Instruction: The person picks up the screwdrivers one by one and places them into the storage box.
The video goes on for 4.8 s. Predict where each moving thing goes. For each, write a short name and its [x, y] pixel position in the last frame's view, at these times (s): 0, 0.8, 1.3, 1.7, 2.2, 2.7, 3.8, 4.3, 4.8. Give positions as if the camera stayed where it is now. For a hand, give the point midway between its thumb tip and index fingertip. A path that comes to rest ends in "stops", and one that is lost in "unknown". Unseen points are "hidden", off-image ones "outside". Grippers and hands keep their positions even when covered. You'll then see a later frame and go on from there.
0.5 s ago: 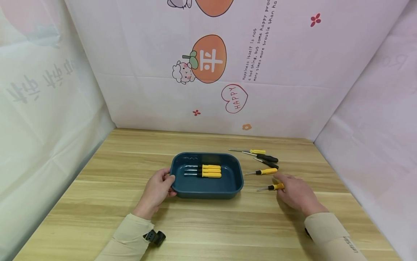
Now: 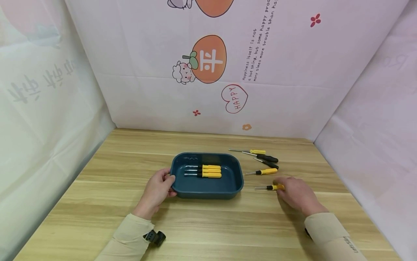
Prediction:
yellow screwdriver with black collar: [270, 188] [269, 186] [269, 186] [269, 185] [268, 184] [267, 181] [262, 175] [260, 173] [256, 171]
right hand: [280, 188] [280, 189] [280, 189] [280, 189] [279, 188] [278, 186] [273, 181] [270, 178] [267, 176]

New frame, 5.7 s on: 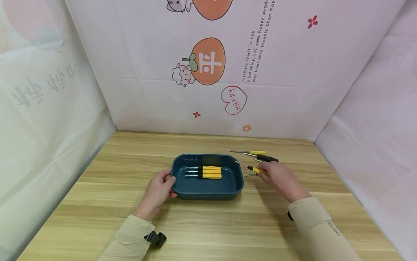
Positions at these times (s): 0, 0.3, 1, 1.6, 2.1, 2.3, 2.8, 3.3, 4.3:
yellow screwdriver with black collar: [251, 168] [249, 167] [242, 165] [235, 164] [229, 163] [227, 163] [225, 163] [221, 164] [213, 167]
right hand: [261, 173] [259, 172] [253, 169] [245, 168] [240, 168] [239, 167] [236, 167] [232, 168] [224, 170]

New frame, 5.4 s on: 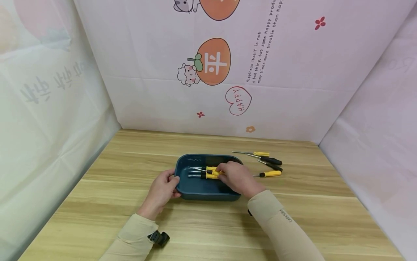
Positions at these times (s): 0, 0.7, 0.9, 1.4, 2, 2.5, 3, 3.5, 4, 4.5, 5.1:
yellow screwdriver with black collar: [210, 172] [208, 175] [208, 176] [207, 177] stops

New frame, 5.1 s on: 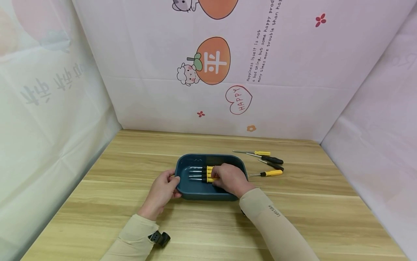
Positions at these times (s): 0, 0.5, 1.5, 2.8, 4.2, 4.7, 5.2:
right hand: [217, 181] [217, 181] [215, 173] [218, 168] [241, 158] [249, 156] [256, 157]

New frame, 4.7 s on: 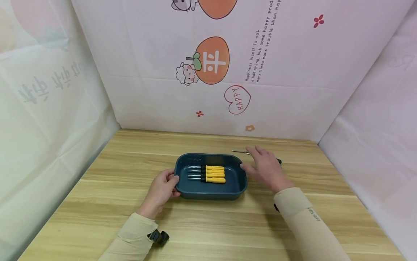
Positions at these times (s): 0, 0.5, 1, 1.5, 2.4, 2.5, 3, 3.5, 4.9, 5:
right hand: [248, 156] [255, 156] [260, 157] [265, 160] [267, 163] [267, 164] [268, 167] [269, 170] [270, 174] [271, 175]

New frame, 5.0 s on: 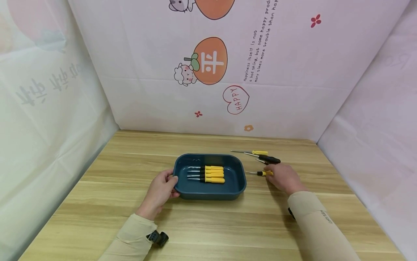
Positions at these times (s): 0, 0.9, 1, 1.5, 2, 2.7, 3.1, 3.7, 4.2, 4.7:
yellow screwdriver with black collar: [261, 173] [260, 173] [260, 173] [260, 173] [260, 173] [260, 170] [260, 168] [259, 163] [256, 159] [253, 156]
right hand: [270, 174] [270, 177] [270, 177] [270, 177] [270, 177] [270, 174] [270, 171] [269, 167] [266, 164] [262, 161]

